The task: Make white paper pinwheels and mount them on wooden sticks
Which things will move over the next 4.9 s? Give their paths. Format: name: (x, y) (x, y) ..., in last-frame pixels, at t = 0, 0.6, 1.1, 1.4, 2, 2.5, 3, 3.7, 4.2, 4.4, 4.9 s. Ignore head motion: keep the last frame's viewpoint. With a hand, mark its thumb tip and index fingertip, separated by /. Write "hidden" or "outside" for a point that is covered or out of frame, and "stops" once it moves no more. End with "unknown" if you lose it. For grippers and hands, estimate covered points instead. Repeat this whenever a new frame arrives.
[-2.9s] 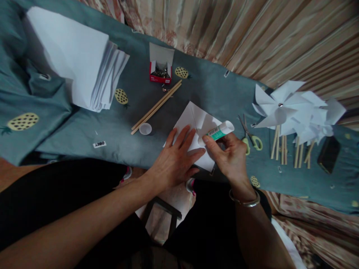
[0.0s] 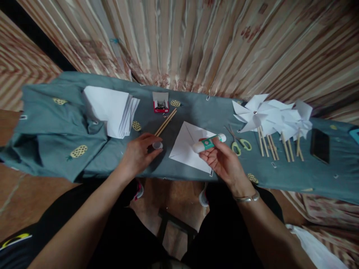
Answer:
green and white glue tube: (209, 143) (199, 143) (194, 146) (194, 147) (191, 149) (174, 141) (145, 132) stops
translucent white glue cap: (158, 145) (173, 149) (171, 149) (171, 149) (173, 152) (158, 147) (134, 139) stops
white pinwheel paper: (194, 146) (194, 146) (194, 146) (194, 146) (194, 146) (194, 146) (194, 146) (211, 152) (211, 155) stops
left hand: (163, 148)/(163, 142) (177, 153)/(176, 147) (177, 154)/(176, 143) (175, 154)/(175, 144) (179, 156)/(179, 147) (166, 148)/(165, 140) (141, 140)/(137, 132) (195, 167)/(198, 163) (193, 165)/(193, 165) (194, 165)/(193, 165) (195, 171)/(197, 169)
right hand: (213, 137)/(202, 141) (204, 141)/(198, 141) (196, 148)/(194, 142) (194, 149)/(193, 143) (190, 151)/(189, 148) (192, 150)/(189, 147) (217, 156)/(214, 151) (216, 173)/(206, 159) (204, 200)/(201, 204) (202, 206)/(196, 206) (207, 170)/(202, 165)

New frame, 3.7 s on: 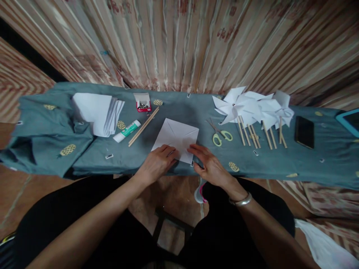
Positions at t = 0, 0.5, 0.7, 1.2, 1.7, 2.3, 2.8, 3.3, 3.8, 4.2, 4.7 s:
white pinwheel paper: (177, 140) (178, 143) (176, 143) (173, 143) (175, 136) (173, 133) stops
right hand: (196, 163)/(185, 151) (182, 188)/(180, 193) (178, 193)/(174, 193) (186, 161)/(181, 156) (183, 154)/(182, 154) (188, 160)/(180, 150) (187, 160)/(178, 151) (187, 159)/(178, 151) (185, 155)/(177, 148) (184, 155)/(177, 148) (191, 145)/(185, 136)

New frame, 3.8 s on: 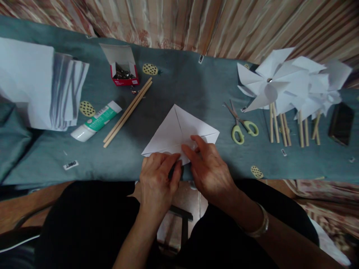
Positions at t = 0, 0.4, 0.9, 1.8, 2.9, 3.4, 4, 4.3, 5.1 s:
white pinwheel paper: (182, 139) (181, 140) (182, 141) (186, 148) (182, 151) stops
left hand: (179, 162)/(181, 157) (180, 161)/(180, 156) (179, 162)/(180, 156) (195, 187)/(198, 178) (189, 184)/(193, 180) (188, 185)/(196, 176) (186, 183)/(194, 172) stops
right hand: (194, 161)/(182, 149) (192, 160)/(181, 148) (206, 147)/(195, 131) (209, 152)/(209, 142) (203, 169)/(199, 167) (193, 161)/(190, 158) (194, 163)/(186, 162) (195, 166)/(185, 160) (190, 166)/(182, 157)

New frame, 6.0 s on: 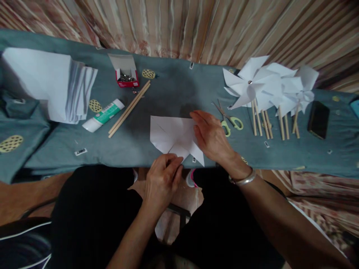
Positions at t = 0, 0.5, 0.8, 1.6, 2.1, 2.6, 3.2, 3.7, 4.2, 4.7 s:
white pinwheel paper: (177, 140) (170, 137) (170, 136) (161, 133) (164, 137) (161, 136) stops
left hand: (180, 166)/(183, 159) (155, 154)/(162, 147) (184, 167)/(187, 158) (167, 158)/(171, 153) (164, 167)/(170, 161) (162, 166)/(170, 154) stops
right hand: (196, 128)/(188, 115) (201, 132)/(195, 135) (202, 135)/(194, 133) (195, 147)/(178, 142) (185, 155)/(176, 153) (173, 146)/(169, 140) (172, 148)/(165, 145) (173, 151)/(164, 150) (172, 151)/(165, 150) (170, 151)/(163, 146)

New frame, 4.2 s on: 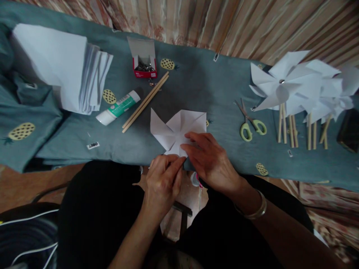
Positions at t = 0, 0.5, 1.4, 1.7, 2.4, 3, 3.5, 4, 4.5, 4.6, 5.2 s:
white pinwheel paper: (178, 135) (177, 135) (178, 135) (179, 137) (183, 142) (181, 142) (179, 141) stops
left hand: (180, 167)/(187, 158) (180, 166)/(187, 157) (180, 166)/(184, 158) (180, 166)/(185, 158) (173, 160)/(181, 152) (186, 171)/(191, 166) (179, 170)/(185, 162) (183, 169)/(187, 163) (179, 164)/(181, 154) (178, 163)/(177, 154) (180, 164)/(185, 158)
right hand: (190, 153)/(181, 150) (187, 152)/(179, 146) (185, 148)/(176, 143) (200, 125)/(190, 110) (217, 144)/(209, 133) (220, 154)/(206, 147) (212, 161)/(197, 155) (209, 160)/(198, 155) (193, 152)/(190, 150) (192, 151)/(190, 149) (192, 157)/(180, 146)

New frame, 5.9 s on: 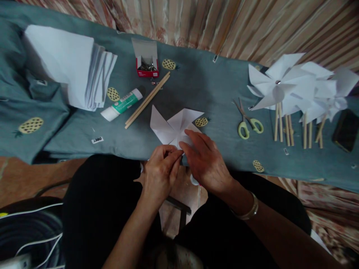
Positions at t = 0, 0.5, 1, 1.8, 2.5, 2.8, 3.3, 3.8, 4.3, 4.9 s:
left hand: (180, 157)/(184, 152) (180, 158)/(184, 152) (179, 158)/(185, 152) (180, 157)/(183, 150) (180, 157)/(183, 150) (180, 157)/(183, 150) (180, 156)/(184, 150) (161, 162)/(160, 147) (157, 165)/(146, 143) (154, 153)/(157, 145)
right hand: (187, 153)/(179, 145) (186, 154)/(180, 147) (188, 154)/(182, 146) (187, 152)/(181, 145) (185, 148)/(178, 140) (184, 148)/(177, 139) (184, 145)/(177, 139) (184, 144)/(175, 139) (181, 158)/(177, 141) (192, 145)/(178, 138)

